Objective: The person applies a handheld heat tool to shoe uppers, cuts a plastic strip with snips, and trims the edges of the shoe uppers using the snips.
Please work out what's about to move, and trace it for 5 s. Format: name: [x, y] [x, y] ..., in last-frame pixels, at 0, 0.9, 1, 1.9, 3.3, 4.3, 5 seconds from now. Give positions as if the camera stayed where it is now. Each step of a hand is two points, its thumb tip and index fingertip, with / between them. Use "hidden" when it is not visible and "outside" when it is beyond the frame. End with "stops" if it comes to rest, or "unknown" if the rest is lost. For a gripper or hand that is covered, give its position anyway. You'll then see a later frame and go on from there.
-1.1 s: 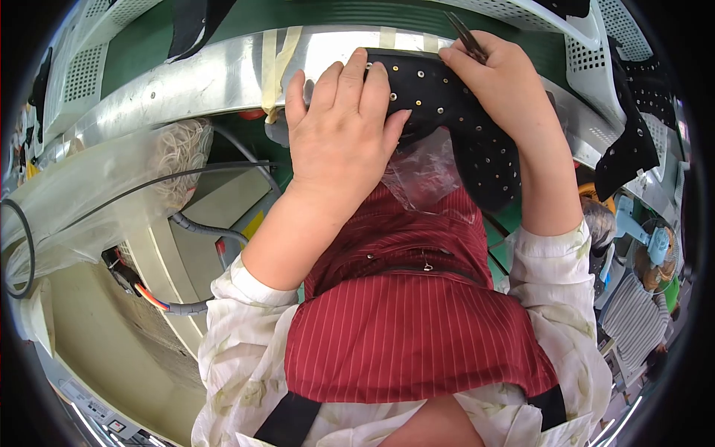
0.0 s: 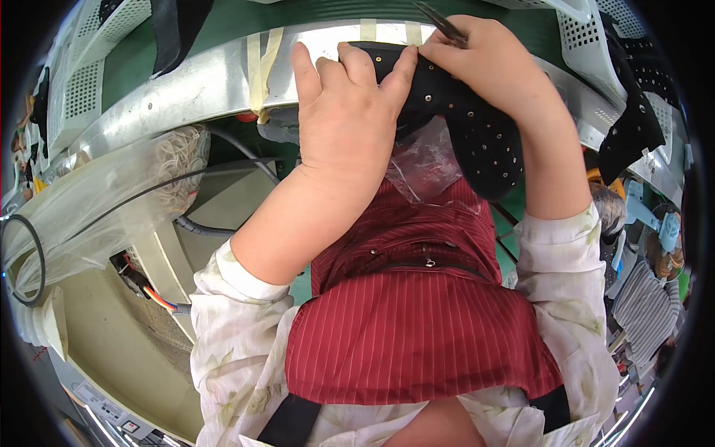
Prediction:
black studded shoe upper: [442, 94] [462, 94] [461, 94] [467, 97] [479, 99] [495, 109] [490, 110]
dark metal snips: [445, 27] [489, 50] [488, 49] [482, 42] [537, 67] [564, 91] [568, 76]
left hand: [375, 101]/[407, 61] [382, 116]/[419, 53] [380, 117]/[418, 53] [439, 141]/[451, 73] [455, 128]/[476, 67] [474, 120]/[503, 74] [497, 114]/[519, 89]
right hand: [427, 47]/[440, 47] [484, 57]/[494, 61] [484, 56]/[493, 60] [479, 57]/[487, 59] [521, 67]/[527, 70] [540, 97]/[537, 94] [539, 80]/[537, 84]

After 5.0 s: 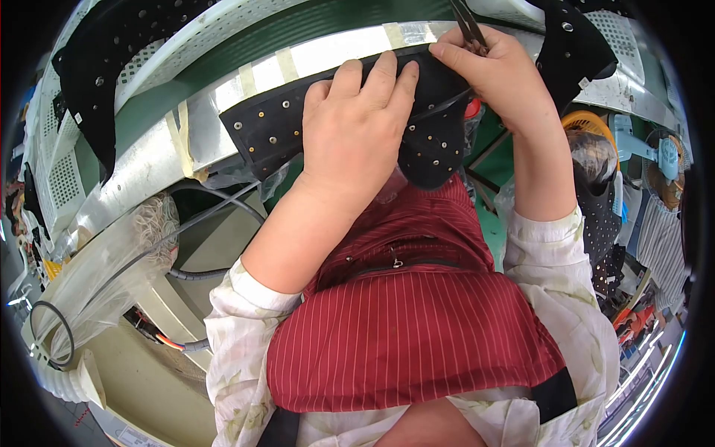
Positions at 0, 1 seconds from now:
right hand: [433, 47]/[437, 51] [441, 45]/[452, 48]

